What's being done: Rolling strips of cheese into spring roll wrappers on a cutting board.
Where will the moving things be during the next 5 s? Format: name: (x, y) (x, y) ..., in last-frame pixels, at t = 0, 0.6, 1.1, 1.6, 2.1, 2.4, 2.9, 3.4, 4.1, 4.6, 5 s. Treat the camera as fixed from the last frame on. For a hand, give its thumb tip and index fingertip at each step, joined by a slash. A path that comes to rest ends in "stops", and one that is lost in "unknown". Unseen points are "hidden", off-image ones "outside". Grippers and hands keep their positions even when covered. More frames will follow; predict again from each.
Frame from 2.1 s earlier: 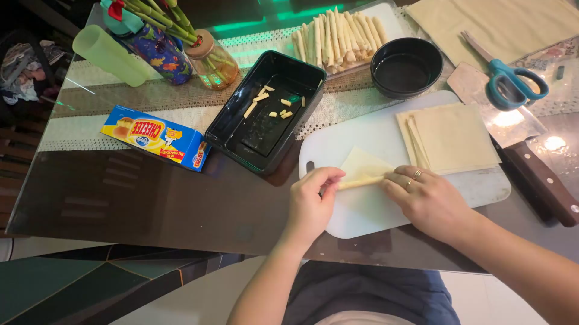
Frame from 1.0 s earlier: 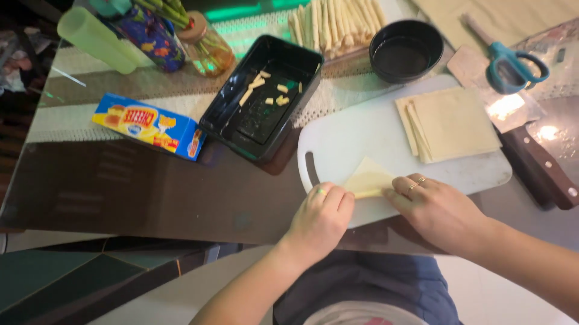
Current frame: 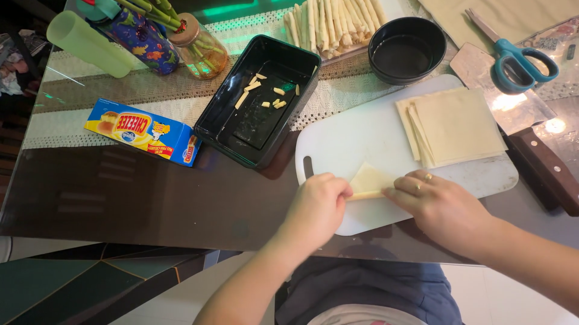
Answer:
rolled cheese spring roll: (368, 190) (369, 190) (371, 190) (364, 186) (368, 184) (359, 187) (356, 132) (341, 89) (352, 71) (355, 53) (351, 70)
left hand: (339, 195)/(348, 194) (345, 209)/(350, 192) (336, 194)/(349, 191) (341, 190)/(352, 187) (354, 199)/(364, 184) (349, 199)/(347, 181) (356, 146)/(368, 132) (337, 76)/(347, 73) (339, 54)/(352, 49) (355, 47)/(369, 42) (337, 57)/(353, 53)
right hand: (412, 220)/(384, 187) (416, 219)/(388, 185) (404, 193)/(390, 183) (399, 219)/(374, 184) (396, 225)/(373, 187) (383, 214)/(365, 185) (361, 148)/(366, 137) (374, 76)/(371, 75) (378, 93)/(377, 65) (364, 92)/(368, 33) (370, 101)/(388, 78)

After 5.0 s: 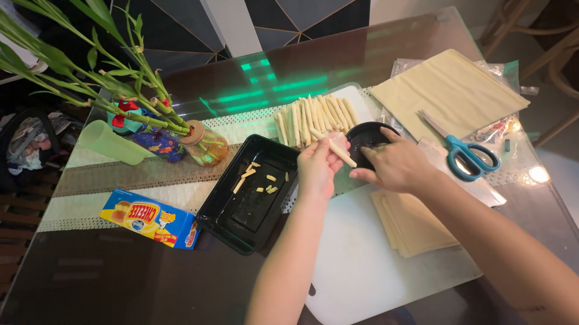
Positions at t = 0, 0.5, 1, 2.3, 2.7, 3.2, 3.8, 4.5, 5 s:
rolled cheese spring roll: (335, 148) (341, 135) (344, 135) (314, 164) (312, 168) (315, 175) (298, 174) (290, 162) (292, 169)
left hand: (322, 138)/(336, 134) (338, 133)/(350, 129) (341, 133)/(352, 124) (324, 169)/(323, 159) (324, 171)/(323, 160) (323, 180)/(332, 182) (304, 173)/(310, 169) (290, 162)/(298, 155) (301, 172)/(305, 165)
right hand: (353, 176)/(368, 153) (353, 188)/(353, 137) (351, 154)/(354, 145) (329, 190)/(330, 192) (325, 195)/(333, 189) (331, 195)/(328, 210) (316, 191)/(312, 173) (305, 183)/(308, 171) (304, 191)/(300, 191)

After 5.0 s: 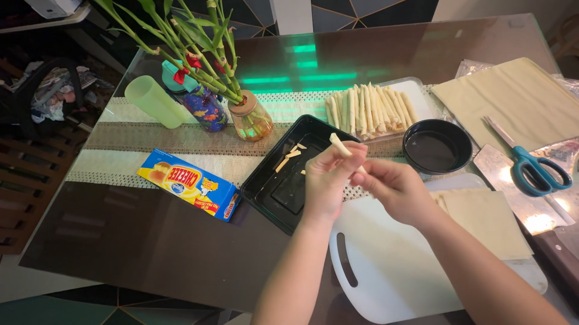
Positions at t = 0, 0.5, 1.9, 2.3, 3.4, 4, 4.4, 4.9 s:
rolled cheese spring roll: (347, 153) (388, 89) hidden hidden hidden hidden hidden hidden
square spring roll wrapper: (484, 223) hidden (468, 202) (430, 232) (389, 242) stops
medium cheese strip: (293, 154) hidden hidden hidden hidden (308, 130) (332, 130) hidden
left hand: (359, 157)/(361, 152) (299, 150)/(279, 125) (462, 215)/(450, 187) (401, 223)/(395, 180) (289, 161)/(289, 160) (289, 161)/(291, 151) (286, 164)/(285, 161) (281, 171)/(281, 170)
right hand: (358, 178)/(351, 177) (397, 95)/(398, 87) (483, 192)/(493, 186) (430, 210)/(423, 187) (301, 149)/(307, 149) (313, 126)/(314, 129) (340, 126)/(337, 134) (322, 155)/(322, 149)

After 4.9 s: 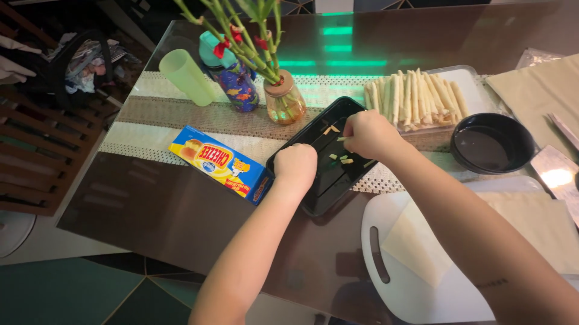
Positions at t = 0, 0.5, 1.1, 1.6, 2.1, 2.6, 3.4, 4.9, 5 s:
long cheese strip: hidden (316, 147) (309, 143) (347, 161) (414, 246) (417, 244) (421, 245) hidden hidden
small cheese piece: (333, 156) (333, 156) (333, 156) (333, 156) (333, 156) (333, 156) (333, 156) (323, 153) (322, 152)
left hand: (304, 158)/(304, 157) (313, 144)/(317, 148) (302, 140)/(311, 141) (346, 173)/(350, 172) (411, 250)/(410, 246) (413, 248)/(410, 243) (416, 249)/(415, 244) (421, 260)/(412, 252) (419, 258)/(412, 251)
right hand: (348, 144)/(349, 137) (343, 140)/(340, 133) (337, 144)/(340, 138) (372, 157)/(373, 145) (437, 244)/(434, 237) (439, 249)/(435, 239) (436, 252)/(431, 242) (331, 153)/(324, 150) (334, 151)/(324, 150)

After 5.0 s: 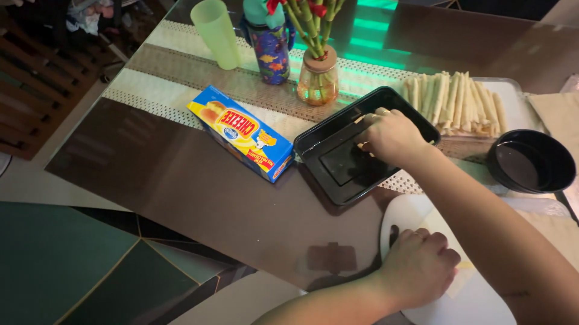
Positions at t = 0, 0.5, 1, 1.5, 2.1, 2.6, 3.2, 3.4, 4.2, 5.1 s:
square spring roll wrapper: (448, 250) (448, 250) (448, 250) (448, 250) (448, 250) (448, 250) (448, 250) (448, 250) (455, 243) (465, 247)
small cheese piece: (360, 145) (404, 196) (462, 262) (465, 258) (466, 261) (464, 259) (472, 261) (467, 259) hidden hidden
left hand: (452, 274)/(445, 266) (455, 270)/(453, 258) (458, 266)/(458, 263) (460, 265)/(455, 261) (440, 269)/(443, 257) (436, 262)/(437, 256) (436, 264)/(445, 253) (437, 263)/(438, 254) (441, 280)/(450, 272) (447, 268)/(459, 265)
right hand: (371, 146)/(360, 143) (442, 187)/(437, 179) (466, 262)/(461, 250) (471, 258)/(466, 248) (473, 268)/(469, 259) (467, 266)/(466, 259) (477, 273)/(467, 257) (474, 269)/(470, 259) (469, 300)/(466, 274) (475, 284)/(473, 273)

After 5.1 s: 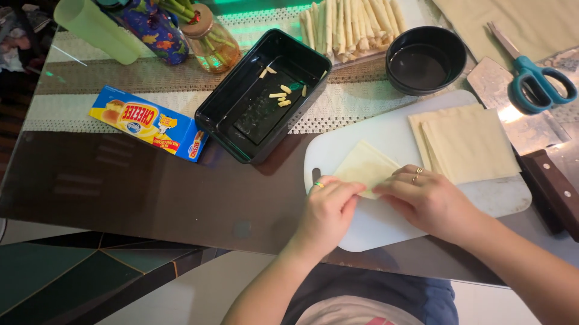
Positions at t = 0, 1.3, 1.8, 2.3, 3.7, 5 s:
left hand: (356, 196)/(362, 190) (351, 205)/(358, 193) (344, 185)/(355, 187) (371, 216)/(364, 180) (336, 188)/(335, 184) (371, 211)/(371, 179)
right hand: (386, 203)/(380, 193) (389, 203)/(374, 190) (385, 185)/(376, 180) (407, 170)/(403, 163) (388, 205)/(353, 181) (398, 196)/(390, 186)

